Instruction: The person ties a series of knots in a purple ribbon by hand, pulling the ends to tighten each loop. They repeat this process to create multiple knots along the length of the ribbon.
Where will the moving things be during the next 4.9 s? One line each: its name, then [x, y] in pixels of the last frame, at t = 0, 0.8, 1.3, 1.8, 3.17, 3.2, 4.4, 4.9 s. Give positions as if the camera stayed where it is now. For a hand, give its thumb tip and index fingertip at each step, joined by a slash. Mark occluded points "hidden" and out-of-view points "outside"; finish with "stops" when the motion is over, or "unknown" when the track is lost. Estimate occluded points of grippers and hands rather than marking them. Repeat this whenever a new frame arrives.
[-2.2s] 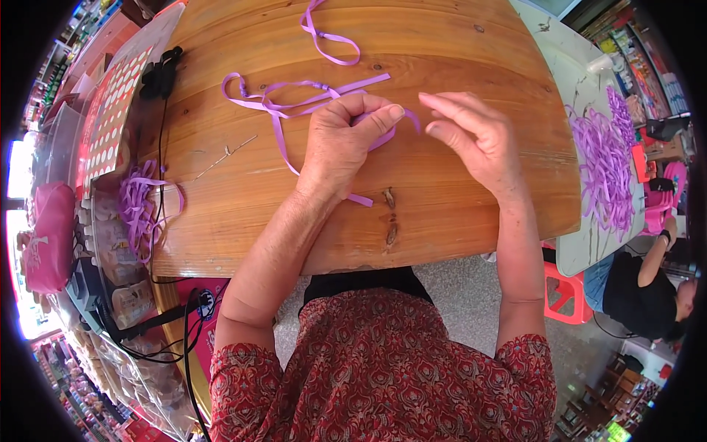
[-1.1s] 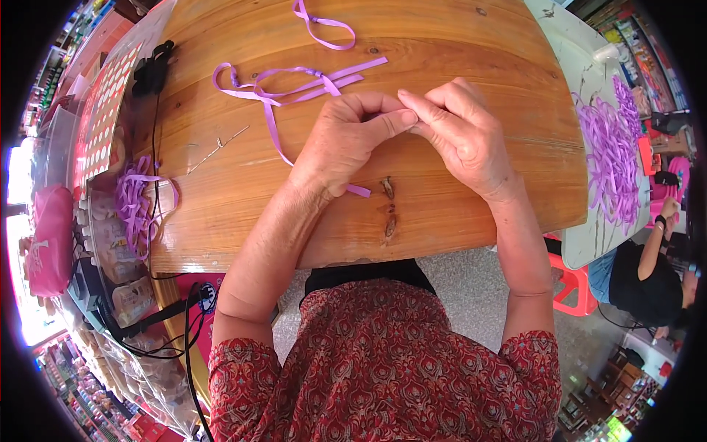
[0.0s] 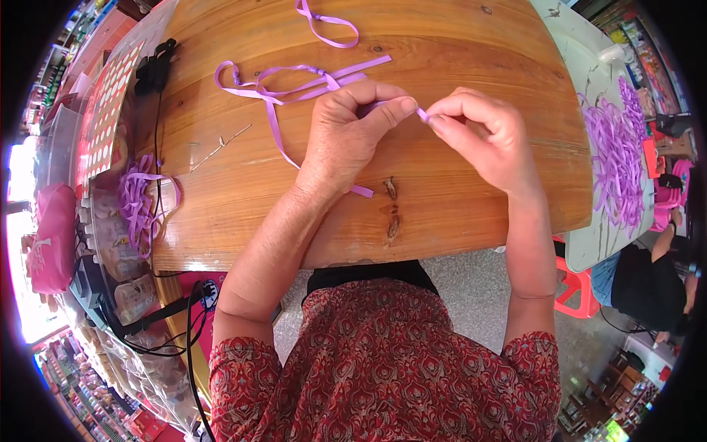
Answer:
purple ribbon: [370, 107] [345, 99] [343, 97] [344, 95] [344, 98] [345, 99] [350, 98] [353, 104]
left hand: [408, 102]/[409, 101] [414, 107]/[416, 96] [408, 102]/[413, 102] [410, 108]/[411, 108] [418, 114]/[427, 108] [418, 115]/[424, 107] [408, 113]/[415, 106] [417, 121]/[422, 115]
right hand: [441, 122]/[432, 112] [428, 109]/[416, 88] [425, 114]/[416, 92] [433, 117]/[416, 97] [441, 111]/[432, 105] [443, 109]/[436, 103] [436, 115]/[433, 98] [444, 118]/[441, 113]

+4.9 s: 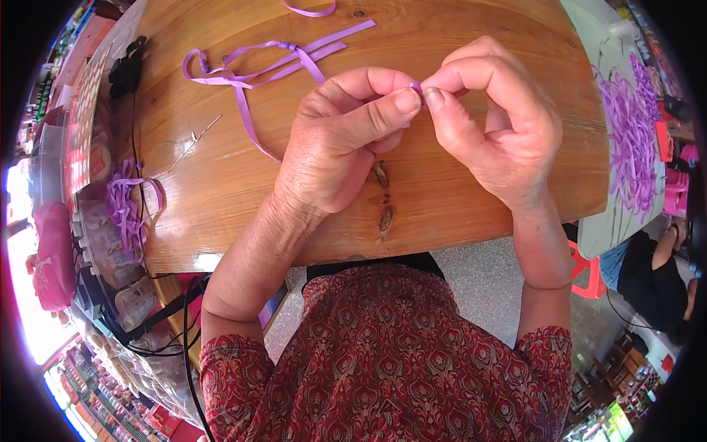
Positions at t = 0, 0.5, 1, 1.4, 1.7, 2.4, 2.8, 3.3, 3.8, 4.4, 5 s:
purple ribbon: [321, 81] [372, 97] [368, 95] [367, 98] [369, 103] [367, 100] [361, 105] [352, 95] [267, 133] [411, 112] [445, 128]
right hand: [440, 91]/[436, 85] [440, 86]/[442, 77] [456, 80]/[449, 56] [433, 91]/[431, 72] [442, 92]/[440, 86] [464, 73]/[456, 52] [428, 110]/[422, 79] [428, 90]/[422, 62] [419, 140]/[409, 126] [491, 121]/[486, 88] [515, 140]/[528, 107]

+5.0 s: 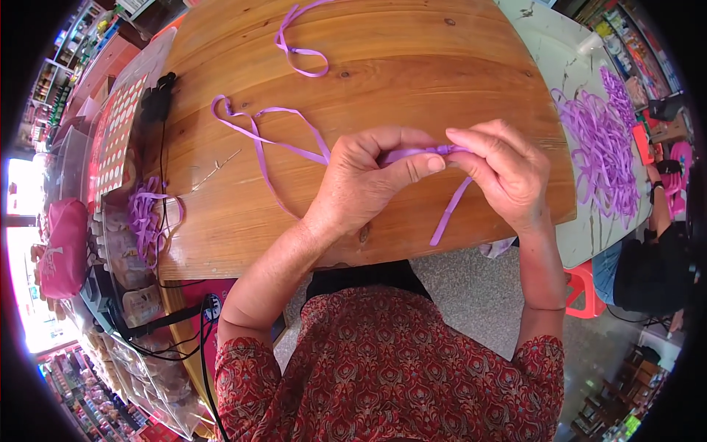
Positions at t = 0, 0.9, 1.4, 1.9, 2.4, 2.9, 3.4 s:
purple ribbon: [398, 155] [329, 174] [355, 141] [352, 170] [338, 160] [349, 164] [349, 165]
left hand: [437, 157]/[436, 151] [427, 166]/[429, 162] [330, 150]/[331, 143] [446, 158]/[447, 143] [427, 157]/[432, 151] [435, 157]/[435, 148] [436, 156]/[438, 145]
right hand: [454, 158]/[455, 130] [452, 162]/[450, 151] [469, 144]/[463, 134] [467, 150]/[463, 135] [469, 163]/[465, 151] [461, 168]/[446, 153] [442, 157]/[438, 137]

